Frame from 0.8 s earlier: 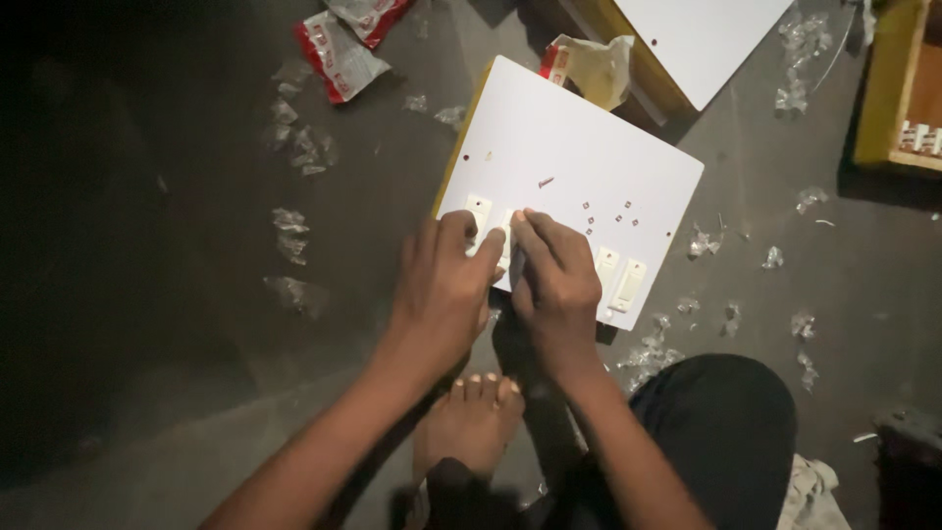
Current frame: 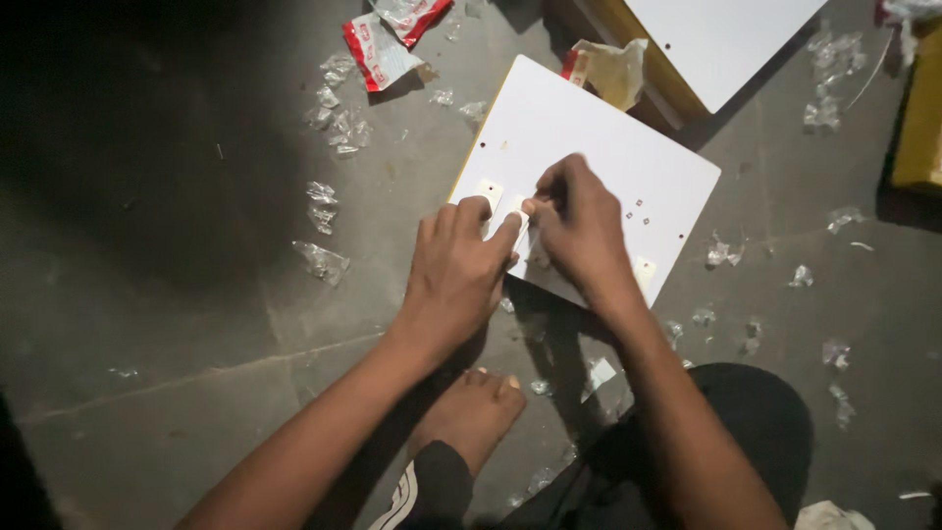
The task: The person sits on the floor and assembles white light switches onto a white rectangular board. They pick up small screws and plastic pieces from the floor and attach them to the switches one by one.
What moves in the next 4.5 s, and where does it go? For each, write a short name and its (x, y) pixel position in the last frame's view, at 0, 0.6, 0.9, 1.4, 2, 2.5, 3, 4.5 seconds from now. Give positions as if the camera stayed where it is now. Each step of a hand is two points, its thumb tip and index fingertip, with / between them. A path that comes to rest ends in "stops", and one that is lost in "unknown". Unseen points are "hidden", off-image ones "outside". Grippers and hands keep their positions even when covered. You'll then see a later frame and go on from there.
small metal screw: hidden hidden hidden (512, 189) (505, 186) (498, 184) (511, 165) hidden
left hand: (509, 256)/(516, 217) (480, 262)/(465, 230) (494, 245)/(476, 204) (493, 241)/(477, 212) (488, 237)/(471, 206) (489, 231)/(473, 215) (493, 234)/(468, 215) (439, 266)/(441, 238)
right hand: (530, 200)/(544, 188) (551, 206)/(542, 173) (531, 222)/(513, 182) (518, 195)/(524, 180) (521, 181)/(535, 170) (510, 188)/(509, 175) (510, 173)/(524, 166) (633, 236)/(629, 201)

